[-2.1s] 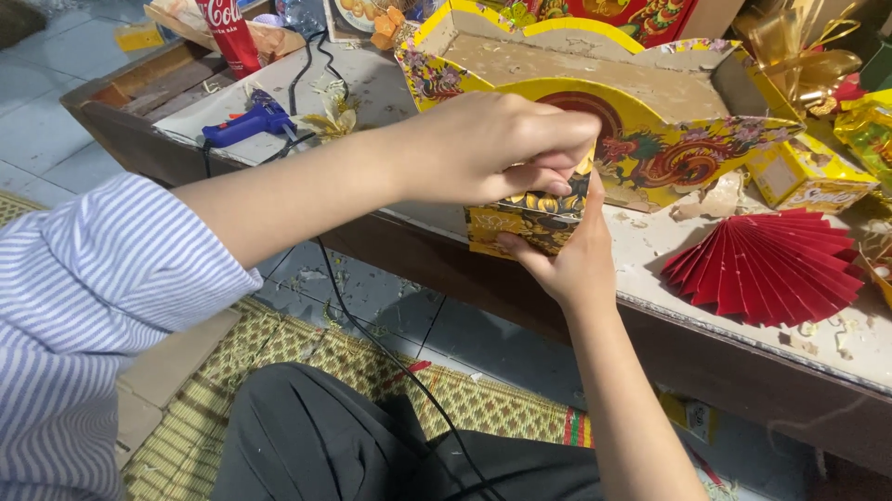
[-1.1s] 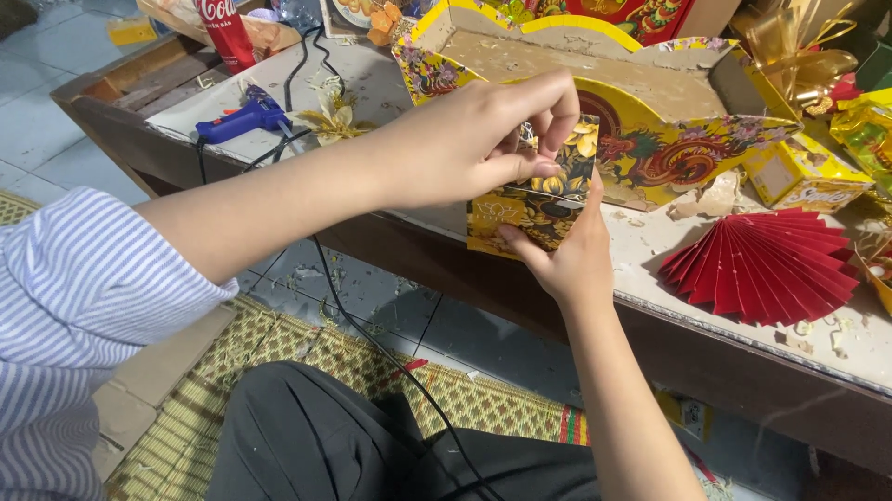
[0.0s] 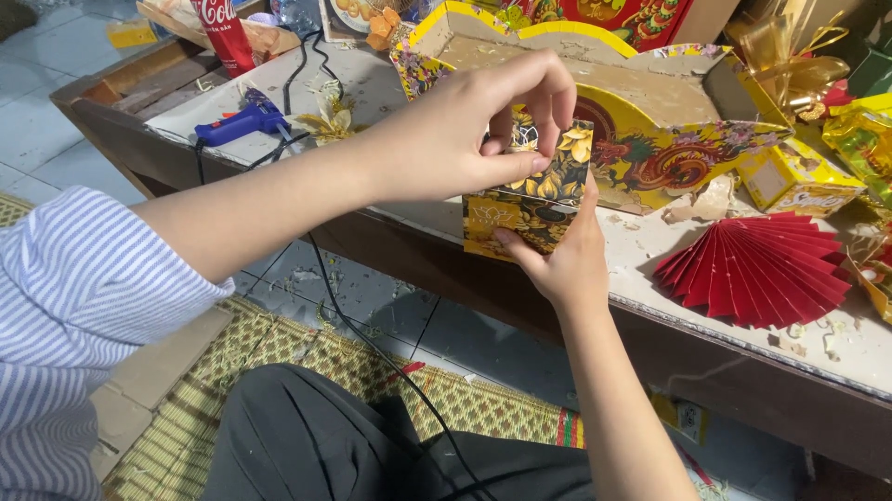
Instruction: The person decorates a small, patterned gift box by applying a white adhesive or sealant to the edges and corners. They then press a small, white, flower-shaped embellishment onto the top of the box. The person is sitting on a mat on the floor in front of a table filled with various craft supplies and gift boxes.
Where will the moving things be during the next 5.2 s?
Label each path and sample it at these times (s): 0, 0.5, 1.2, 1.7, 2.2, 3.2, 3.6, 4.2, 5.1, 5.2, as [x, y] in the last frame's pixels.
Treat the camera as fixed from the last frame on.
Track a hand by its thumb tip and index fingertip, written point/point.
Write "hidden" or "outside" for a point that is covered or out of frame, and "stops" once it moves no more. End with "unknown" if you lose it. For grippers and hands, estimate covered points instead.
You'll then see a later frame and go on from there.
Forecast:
left hand: [536, 163]/[557, 122] [537, 154]/[570, 117] [543, 182]/[578, 146] [559, 179]/[592, 137] [559, 177]/[566, 136] [530, 197]/[551, 173] [532, 193]/[543, 173] [539, 198]/[535, 178] [539, 194]/[552, 120] [536, 192]/[556, 127]

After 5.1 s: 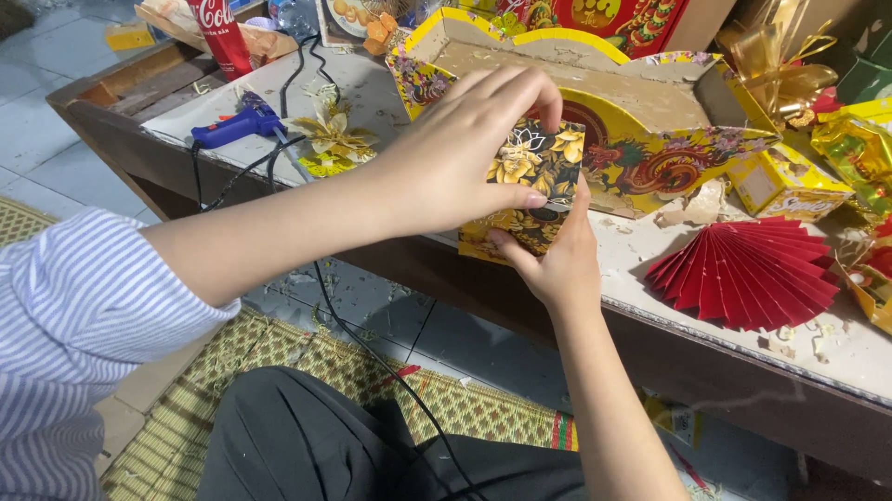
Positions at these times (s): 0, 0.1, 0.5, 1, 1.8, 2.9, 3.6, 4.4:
black and gold floral gift box: [525, 193] [525, 192] [534, 207] [536, 213] [536, 214] [529, 212] [523, 209] [521, 207]
left hand: [532, 197]/[544, 125] [528, 195]/[548, 132] [521, 192]/[562, 147] [515, 177]/[572, 138] [525, 176]/[581, 138] [523, 186]/[528, 177] [524, 192]/[514, 185] [525, 198]/[511, 187]

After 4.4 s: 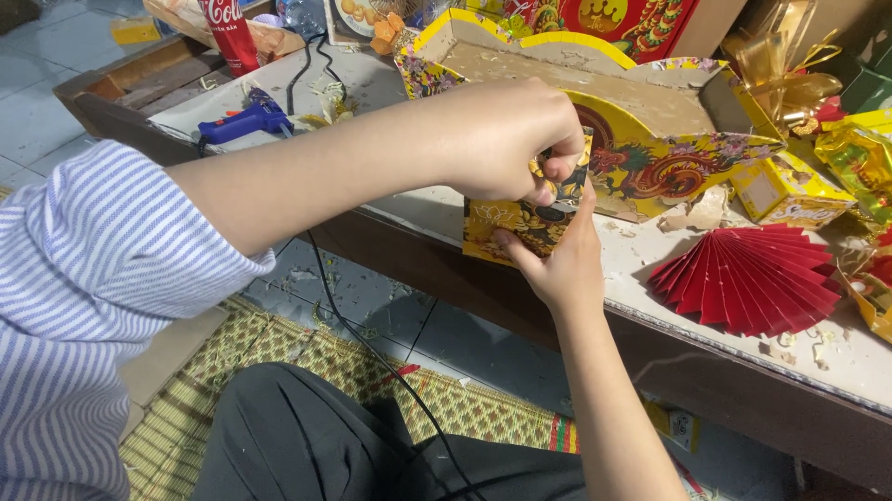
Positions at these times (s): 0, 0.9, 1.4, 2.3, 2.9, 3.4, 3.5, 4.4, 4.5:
left hand: [534, 200]/[521, 188] [530, 198]/[521, 186] [538, 202]/[528, 167] [545, 194]/[552, 165] [540, 190]/[572, 148] [540, 190]/[555, 157] [542, 190]/[552, 160] [541, 196]/[547, 165] [541, 196]/[547, 166]

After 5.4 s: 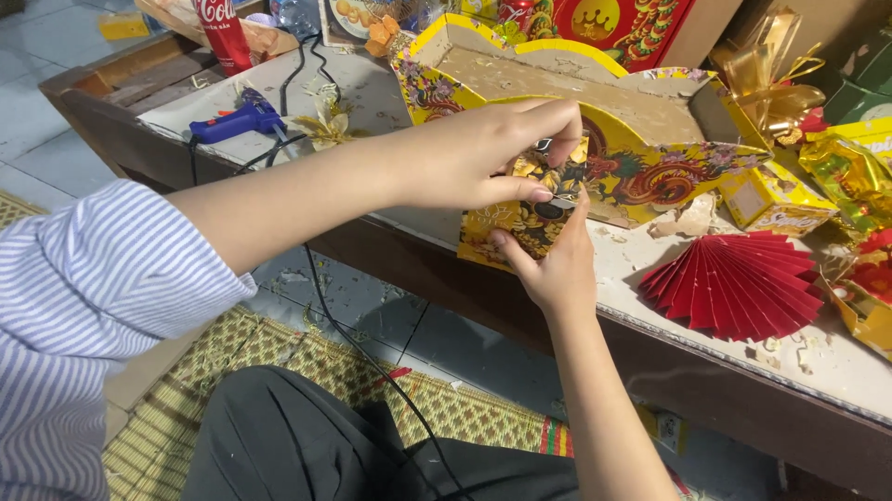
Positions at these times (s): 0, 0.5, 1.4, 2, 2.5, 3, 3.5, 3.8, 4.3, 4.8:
left hand: [544, 188]/[566, 151] [541, 198]/[551, 171] [540, 191]/[567, 156] [542, 190]/[553, 169] [542, 190]/[570, 149] [546, 200]/[589, 154] [534, 195]/[565, 180] [542, 195]/[548, 169] [551, 193]/[560, 169] [553, 193]/[581, 169]

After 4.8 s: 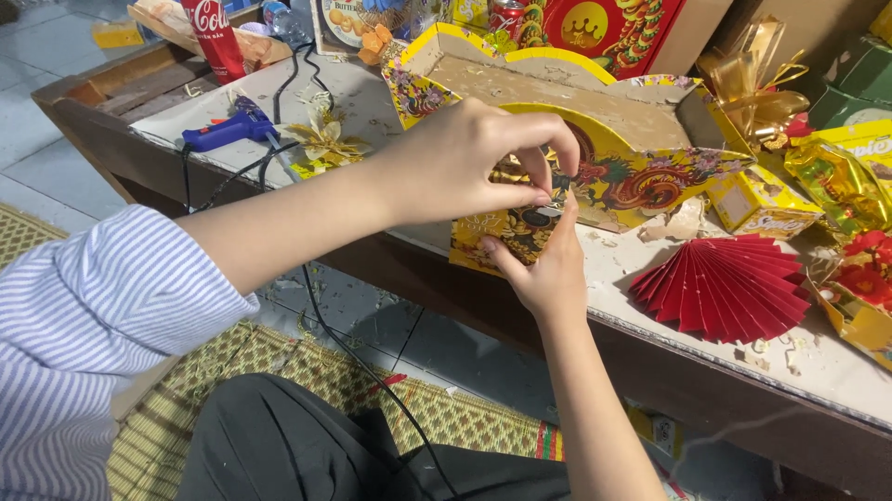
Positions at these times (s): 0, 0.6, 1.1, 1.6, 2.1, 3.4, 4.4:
left hand: [541, 197]/[568, 173] [541, 181]/[564, 149] [541, 190]/[568, 177] [552, 207]/[533, 173] [556, 191]/[538, 180] [547, 219]/[553, 182] [513, 136]/[536, 82]

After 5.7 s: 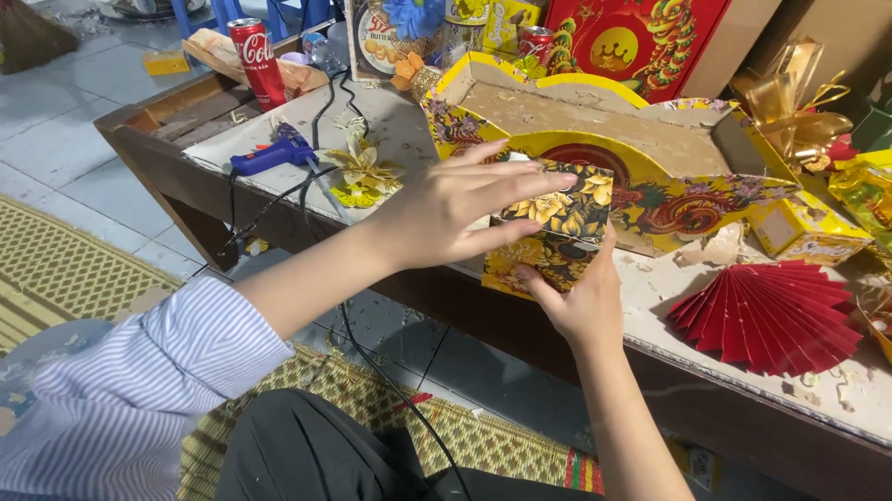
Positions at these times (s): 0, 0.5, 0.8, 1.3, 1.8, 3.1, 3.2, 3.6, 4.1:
left hand: [532, 232]/[560, 182] [519, 239]/[540, 192] [516, 247]/[535, 177] [521, 271]/[539, 180] [520, 267]/[486, 225] [519, 255]/[496, 216] [517, 258]/[493, 217] [523, 261]/[496, 212] [517, 252]/[516, 207]

